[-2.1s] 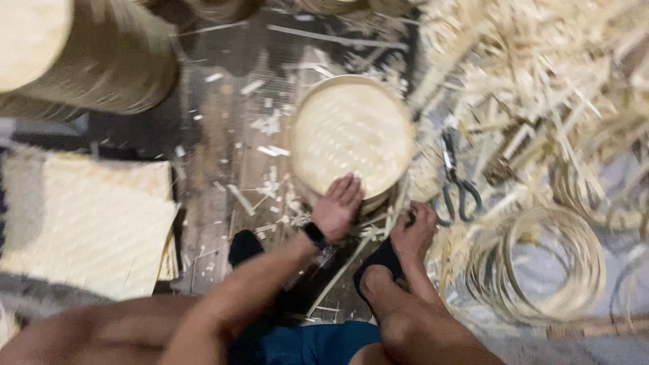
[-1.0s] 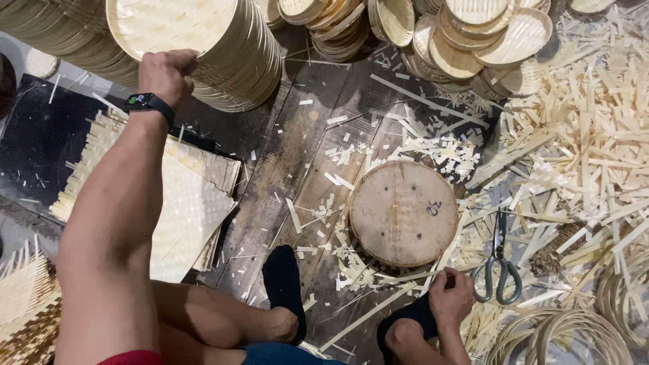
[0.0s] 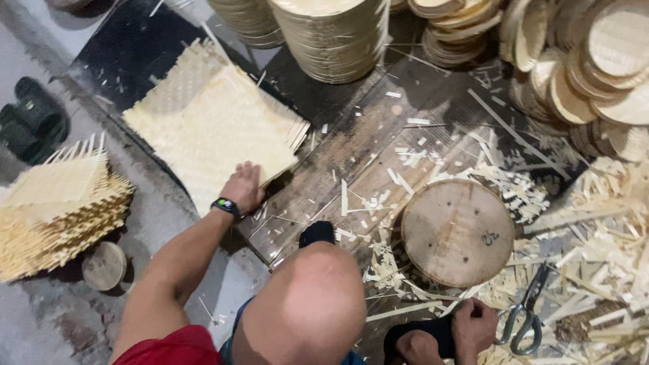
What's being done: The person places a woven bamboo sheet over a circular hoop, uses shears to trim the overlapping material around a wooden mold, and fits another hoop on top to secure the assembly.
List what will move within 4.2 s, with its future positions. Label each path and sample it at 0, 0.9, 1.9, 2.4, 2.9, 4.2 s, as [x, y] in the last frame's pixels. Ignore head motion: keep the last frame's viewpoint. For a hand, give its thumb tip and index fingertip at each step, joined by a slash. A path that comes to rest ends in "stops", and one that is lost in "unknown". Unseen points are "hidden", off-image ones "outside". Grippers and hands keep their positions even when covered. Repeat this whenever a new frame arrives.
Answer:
pale woven bamboo sheet: [225, 137] [478, 214] [474, 238] [477, 235] [477, 232] [468, 233]
yellow-striped woven bamboo sheet: hidden [382, 160] [365, 164] stops
left hand: [260, 189]/[252, 163] [426, 246]/[464, 229] [411, 203]/[403, 201] [421, 265]/[458, 249] [422, 282]/[459, 256] [471, 165]/[470, 198]
right hand: [468, 300]/[471, 303] [496, 307]/[495, 302] [500, 275]/[504, 275] [503, 273]/[506, 276] [497, 272]/[502, 280] outside

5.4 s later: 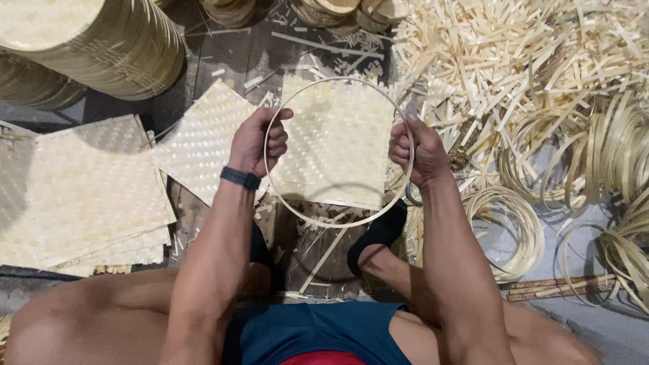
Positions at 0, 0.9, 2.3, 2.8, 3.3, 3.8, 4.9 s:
pale woven bamboo sheet: [335, 142] [335, 142] [335, 142] [335, 142] [335, 142] [341, 153] [332, 165]
thin bamboo hoop: [339, 152] [330, 143] [337, 147] [334, 147] [345, 160] [340, 165] [331, 168]
left hand: [275, 109]/[285, 120] [277, 129]/[273, 125] [283, 141]/[280, 136] [279, 143]/[277, 137] [286, 140]/[285, 136] [333, 115]/[333, 113] [335, 109]/[330, 117]
right hand: [412, 111]/[397, 132] [380, 143]/[382, 133] [380, 152]/[386, 150] [377, 155]/[382, 152] [384, 161]/[389, 153] [300, 208]/[304, 177] [363, 117]/[359, 134]

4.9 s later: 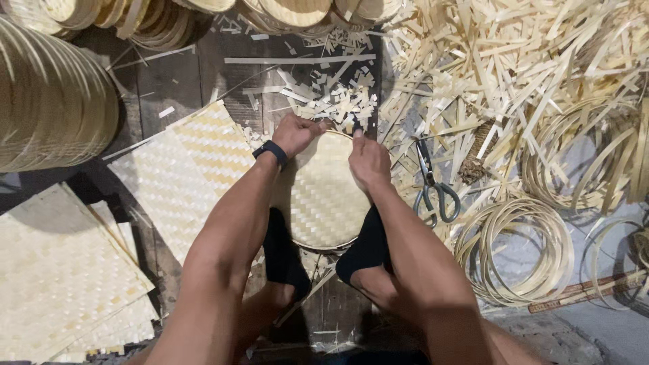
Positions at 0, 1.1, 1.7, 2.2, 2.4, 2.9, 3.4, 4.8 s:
round wooden mold: hidden hidden [318, 180] [331, 184] [330, 183] [333, 181] [332, 187] [332, 195]
pale woven bamboo sheet: [327, 190] [319, 179] [317, 163] [335, 178] [333, 180] [335, 181] [333, 187] [331, 195]
thin bamboo hoop: [327, 190] [319, 179] [317, 168] [331, 183] [330, 183] [333, 183] [331, 188] [331, 195]
metal shears: [433, 185] [433, 185] [433, 185] [433, 185] [423, 179] [422, 191] [407, 213] [381, 168]
left hand: [323, 125]/[318, 131] [241, 171]/[237, 169] [222, 165]/[232, 158] [301, 169]/[279, 159] [360, 176]/[316, 156] [369, 188]/[311, 145] [361, 198]/[318, 146] [348, 222]/[341, 155]
right hand: [358, 133]/[356, 149] [467, 212]/[476, 206] [408, 172]/[393, 173] [394, 191]/[388, 196] [414, 198]/[427, 191] [415, 221]/[426, 209] [402, 222]/[416, 217] [395, 182]/[413, 173]

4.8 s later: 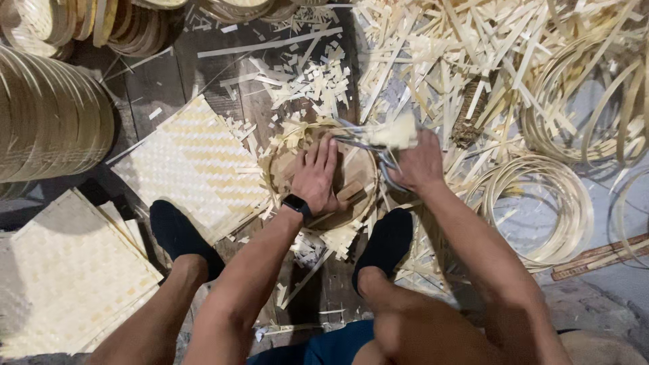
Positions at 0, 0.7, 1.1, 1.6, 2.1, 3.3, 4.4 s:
metal shears: [373, 147] [387, 145] [382, 147] [391, 143] [395, 146] [384, 146] [379, 138]
left hand: [345, 205]/[328, 139] [364, 198]/[329, 151] [354, 215]/[338, 158] [353, 201]/[328, 148] [362, 185]/[322, 148] [337, 211]/[351, 167] [330, 202]/[347, 193]
right hand: [391, 160]/[409, 148] [409, 155]/[412, 150] [405, 153]/[408, 152] [408, 158]/[419, 154] [408, 157]/[419, 149] [401, 146]/[411, 149] [401, 145]/[405, 135]

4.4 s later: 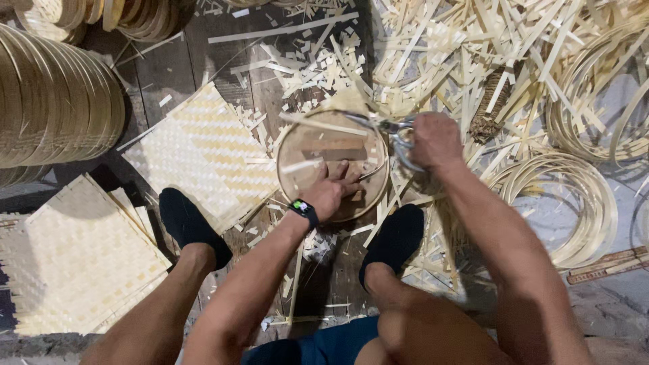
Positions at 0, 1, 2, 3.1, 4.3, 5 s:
round wooden mold: [333, 167] [335, 168] [343, 174] [338, 176] [347, 158] [396, 187]
pale woven bamboo sheet: [333, 164] hidden hidden hidden [340, 138] [272, 112]
thin bamboo hoop: [333, 167] [334, 168] [342, 175] [338, 176] [343, 143] [272, 113]
metal shears: [393, 132] [401, 134] [447, 132] [441, 136] stops
left hand: [341, 196]/[358, 187] [372, 174]/[333, 142] [342, 135]/[342, 129] [289, 173]/[283, 169] [301, 183]/[297, 162] [179, 130]/[198, 120]
right hand: [416, 139]/[421, 129] [423, 150]/[425, 135] [440, 153]/[474, 136] [390, 188]/[391, 187] [353, 189]/[361, 176] [426, 205]/[413, 176]

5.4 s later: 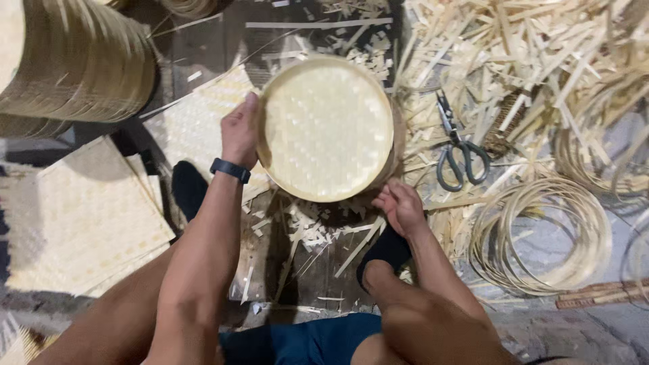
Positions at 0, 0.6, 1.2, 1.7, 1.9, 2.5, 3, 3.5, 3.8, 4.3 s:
round wooden mold: [393, 152] [374, 145] [355, 139] [355, 139] [355, 139] [355, 139] [355, 139] hidden hidden hidden
pale woven bamboo sheet: [324, 129] [348, 141] outside outside [5, 33] [12, 46] [12, 46] [12, 46] [12, 46] hidden
yellow-striped woven bamboo sheet: [203, 132] [203, 132] [203, 132] [203, 132] [203, 132] [227, 141] [213, 119] [356, 142] [357, 143] [339, 142]
thin bamboo hoop: [324, 129] [348, 141] outside outside [2, 33] [12, 46] [12, 46] [12, 46] [12, 46] hidden
left hand: [251, 96]/[266, 103] [398, 183]/[396, 160] [126, 97]/[144, 81] [9, 88]/[2, 55] [15, 87]/[10, 58] [204, 145]/[176, 147] [175, 142]/[171, 141] [349, 197]/[347, 188] [303, 148]/[293, 150] [305, 166]/[288, 163]
right hand: [384, 186]/[380, 171] [391, 211]/[391, 204] [393, 204]/[390, 197] [394, 203]/[391, 196] [392, 202]/[390, 195] [391, 200]/[388, 194] [393, 199]/[391, 193] [418, 160]/[415, 158] [411, 159]/[415, 156] [390, 160]/[393, 157]

